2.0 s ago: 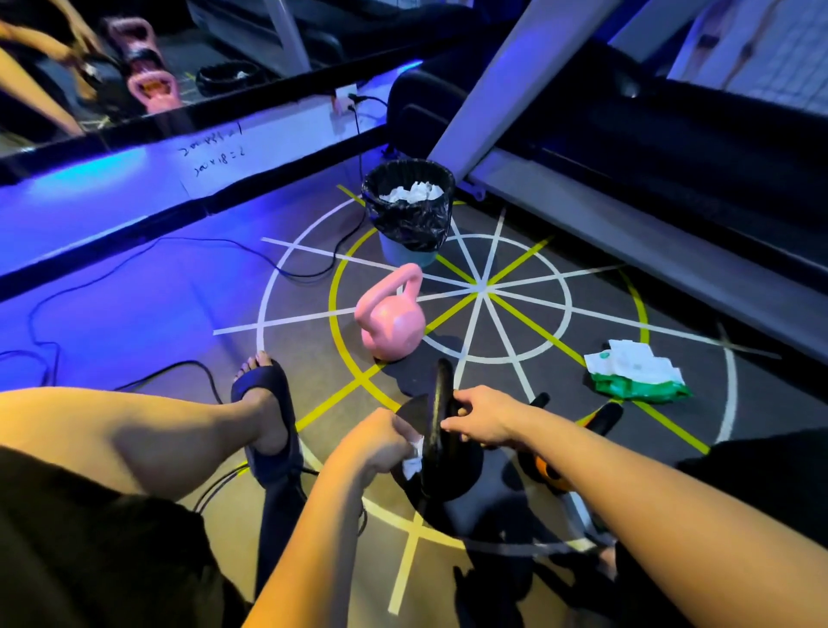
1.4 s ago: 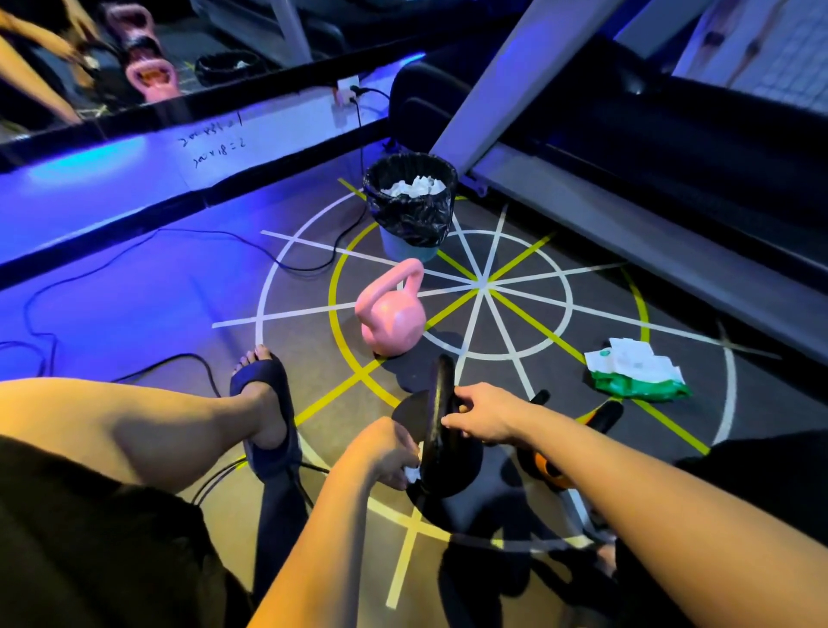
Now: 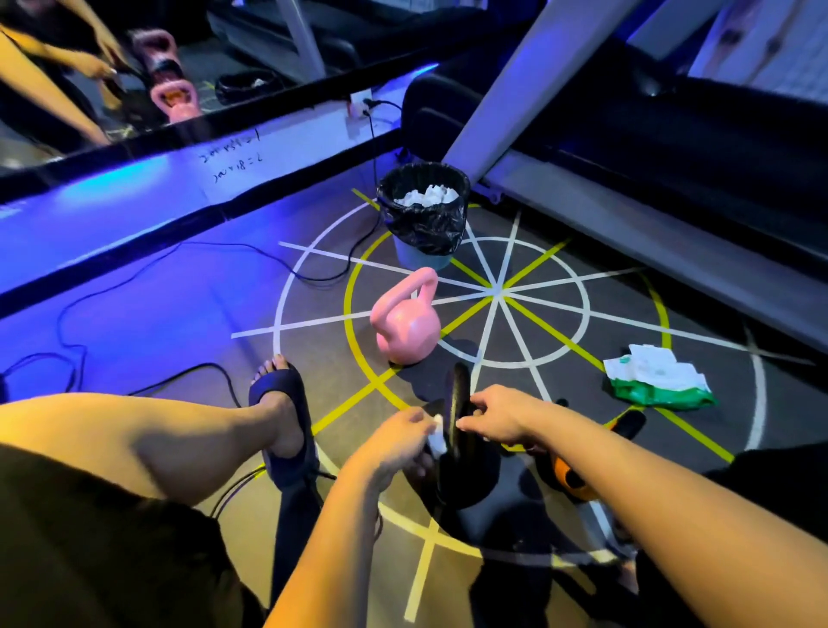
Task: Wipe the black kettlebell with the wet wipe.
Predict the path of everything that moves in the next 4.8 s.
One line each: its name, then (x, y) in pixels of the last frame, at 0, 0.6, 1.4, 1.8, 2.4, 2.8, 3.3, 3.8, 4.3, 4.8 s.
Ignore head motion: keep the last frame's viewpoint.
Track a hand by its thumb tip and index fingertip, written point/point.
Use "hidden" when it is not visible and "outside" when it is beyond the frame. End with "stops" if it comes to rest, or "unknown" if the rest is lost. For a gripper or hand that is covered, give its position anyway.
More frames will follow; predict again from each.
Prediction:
black kettlebell: (458, 449) (461, 434) (468, 439) (456, 417) (444, 409) (461, 385) (478, 373) (472, 367) (476, 356) (472, 365)
white wet wipe: (436, 438) (439, 432) (428, 407) (423, 396) (412, 381) (438, 389) hidden hidden hidden hidden
left hand: (441, 428)/(447, 437) (427, 423)/(441, 425) (443, 399)/(457, 421) (441, 350)/(421, 376) (417, 335)/(410, 363) (406, 346)/(420, 359) (461, 337)/(462, 364) (526, 324)/(512, 347) (455, 306)/(453, 325) (446, 319)/(435, 323)
right hand: (458, 421)/(473, 417) (480, 384)/(450, 346) (470, 391)/(452, 383) (473, 389)/(486, 370) (447, 337)/(492, 377) (422, 308)/(454, 309) (471, 322)/(475, 326) (537, 328)/(536, 330) (487, 290)/(499, 310) (463, 303)/(476, 285)

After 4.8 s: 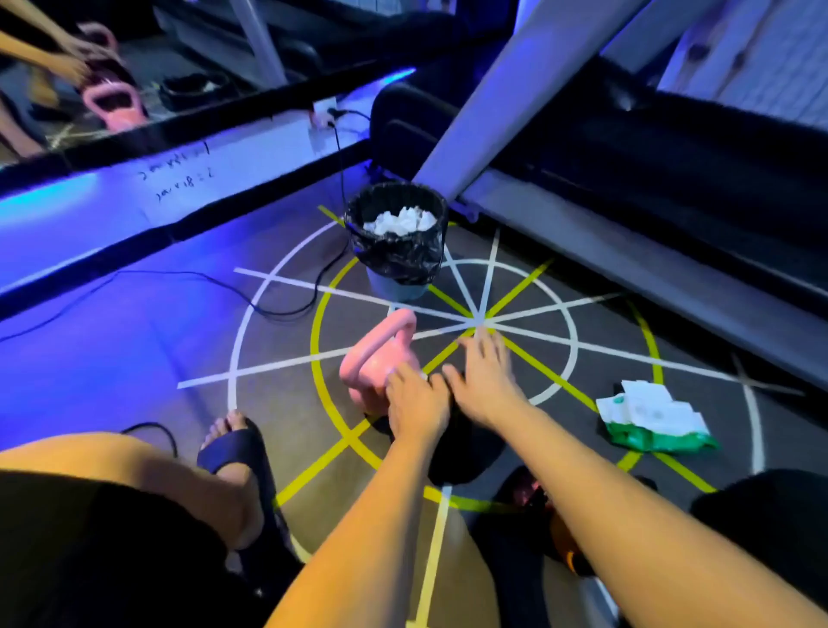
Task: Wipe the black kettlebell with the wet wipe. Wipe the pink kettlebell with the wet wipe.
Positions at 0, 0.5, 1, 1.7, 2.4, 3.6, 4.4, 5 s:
black kettlebell: (459, 434) (460, 462) (458, 434) (455, 428) (454, 446) (461, 433) stops
light pink kettlebell: (379, 361) (379, 361) (379, 361) (391, 362) (351, 487) (446, 580) (456, 577) (448, 568)
white wet wipe: hidden (424, 381) (445, 375) (441, 371) (478, 446) hidden (494, 575) (504, 525)
left hand: (428, 380)/(415, 383) (417, 333)/(456, 372) (362, 328)/(346, 348) (396, 343)/(379, 356) (351, 538)/(340, 561) (444, 557)/(430, 544) (457, 556)/(437, 541) (439, 549)/(435, 522)
right hand: (448, 364)/(461, 339) (438, 396)/(429, 380) (451, 377)/(460, 369) (451, 380)/(456, 360) (496, 461)/(499, 428) (507, 540)/(489, 565) (541, 573)/(512, 580) (530, 533)/(507, 534)

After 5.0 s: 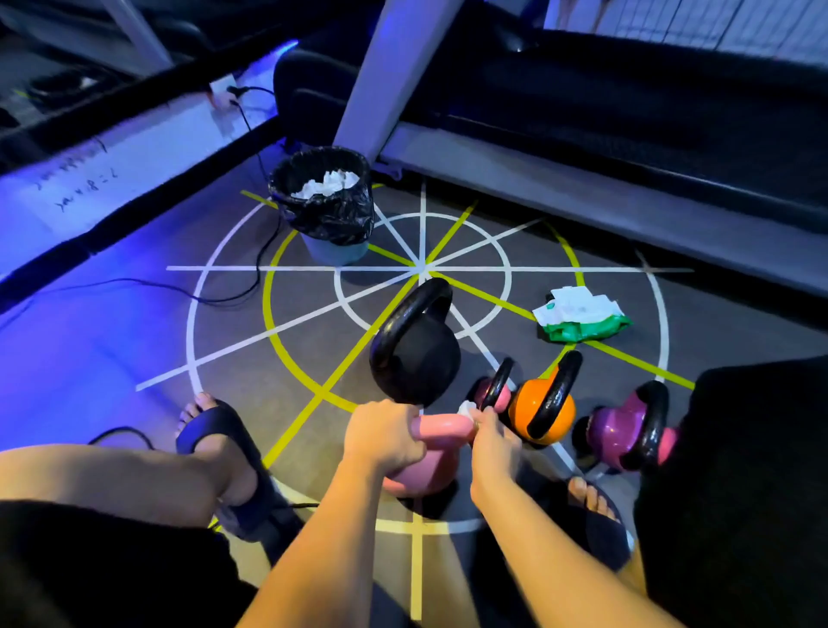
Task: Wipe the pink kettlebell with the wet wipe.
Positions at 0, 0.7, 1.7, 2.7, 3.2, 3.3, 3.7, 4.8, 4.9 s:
light pink kettlebell: (427, 457) (436, 452) (420, 441) (410, 453) (415, 449) (424, 449) (423, 451) (428, 444) (432, 444)
white wet wipe: (467, 412) (472, 423) (465, 379) (439, 392) (426, 395) (446, 390) (426, 399) (354, 435) (367, 424)
left hand: (416, 441)/(408, 423) (437, 429)/(418, 424) (389, 438)/(387, 438) (359, 453)/(369, 403) (377, 414)/(380, 390) (380, 415)/(382, 397) (390, 396)/(397, 397) (396, 439)/(390, 400) (410, 437)/(406, 395)
right hand: (488, 411)/(471, 419) (475, 411)/(465, 426) (459, 401)/(450, 389) (434, 431)/(424, 401) (426, 418)/(422, 406) (452, 405)/(448, 408) (440, 418)/(433, 421) (454, 410)/(458, 386) (455, 409)/(459, 385)

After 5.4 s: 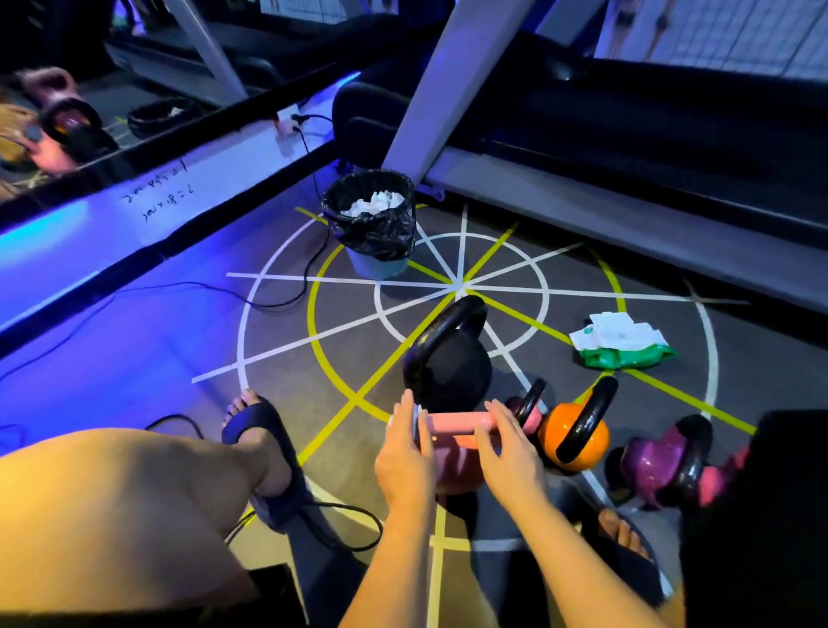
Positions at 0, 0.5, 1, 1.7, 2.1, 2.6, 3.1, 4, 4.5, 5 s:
white wet wipe: (419, 421) (418, 418) (417, 416) (395, 429) (399, 441) (412, 455) (421, 446) hidden hidden (478, 453)
left hand: (421, 417)/(410, 394) (437, 414)/(445, 394) (410, 418)/(414, 403) (390, 428)/(397, 417) (391, 426)/(397, 419) (387, 436)/(411, 429) (411, 445)/(408, 440) (495, 460)/(503, 464) (486, 452)/(490, 460) (488, 458)/(492, 463)
right hand: (484, 423)/(489, 400) (486, 425)/(489, 401) (486, 424)/(488, 402) (485, 425)/(486, 404) (484, 425)/(484, 403) (478, 431)/(485, 407) (495, 429)/(496, 413) (525, 447)/(498, 409) stops

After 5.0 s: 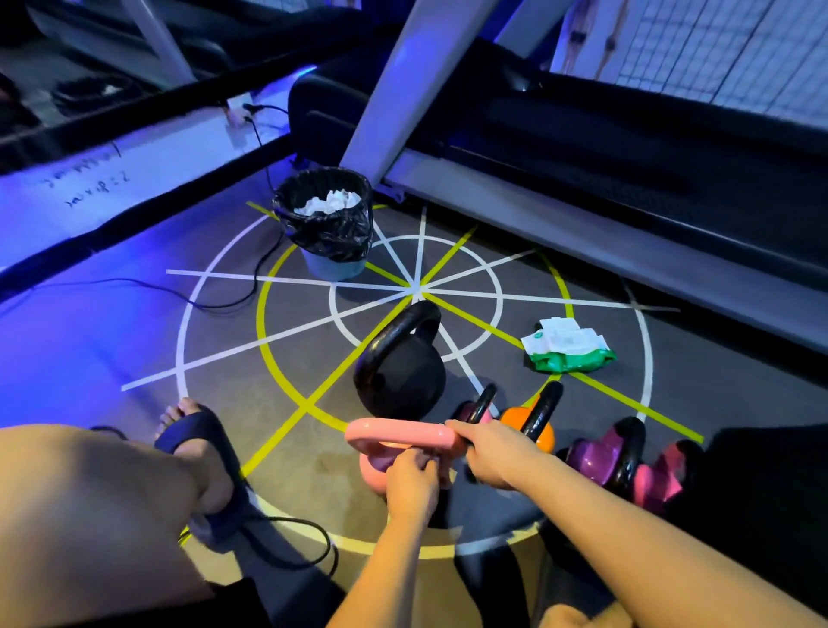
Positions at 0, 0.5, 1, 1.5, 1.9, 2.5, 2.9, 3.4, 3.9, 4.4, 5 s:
light pink kettlebell: (395, 451) (406, 455) (410, 457) (409, 457) (407, 456) (406, 460) stops
white wet wipe: (428, 461) (410, 447) (391, 446) (405, 450) (404, 450) (383, 446) (374, 453) (377, 453) (373, 455) (377, 451) (331, 423)
left hand: (438, 465)/(442, 470) (405, 450)/(392, 438) (380, 449)/(377, 430) (396, 454)/(392, 438) (405, 453)/(390, 435) (375, 442)/(382, 441) (362, 464)/(369, 453) (373, 468)/(375, 444) (371, 465)/(369, 451) (374, 462)/(372, 448) (317, 422)/(310, 422)
right hand: (475, 448)/(444, 417) (454, 456)/(446, 435) (451, 453)/(452, 446) (450, 450)/(454, 441) (451, 451)/(454, 445) (451, 448)/(453, 440) (451, 450)/(455, 441) (451, 451)/(454, 441) (451, 451)/(453, 443) (452, 451)/(455, 439) (449, 456)/(447, 446)

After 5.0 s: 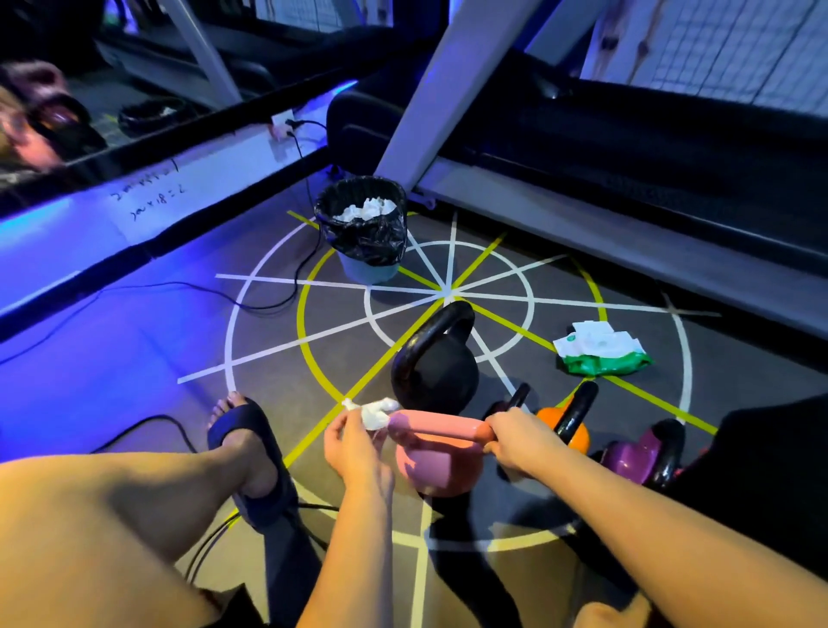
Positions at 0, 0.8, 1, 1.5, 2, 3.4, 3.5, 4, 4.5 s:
light pink kettlebell: (440, 453) (453, 476) (449, 470) (439, 464) stops
white wet wipe: (374, 413) (457, 390) (479, 382) (479, 414) (473, 430) hidden hidden (432, 387) (434, 389)
left hand: (361, 411)/(355, 411) (442, 382)/(443, 380) (425, 404)/(394, 402) (450, 430)/(416, 385) (450, 427)/(420, 388) (440, 416)/(434, 395) (438, 414)/(433, 394) (437, 406)/(427, 391) (436, 403)/(424, 391)
right hand: (485, 448)/(483, 440) (465, 384)/(452, 371) (494, 371)/(476, 362) (478, 419)/(486, 428) (471, 435)/(475, 431) (441, 412)/(431, 400) (439, 406)/(433, 396) (436, 387)/(430, 382) (431, 400)/(425, 386)

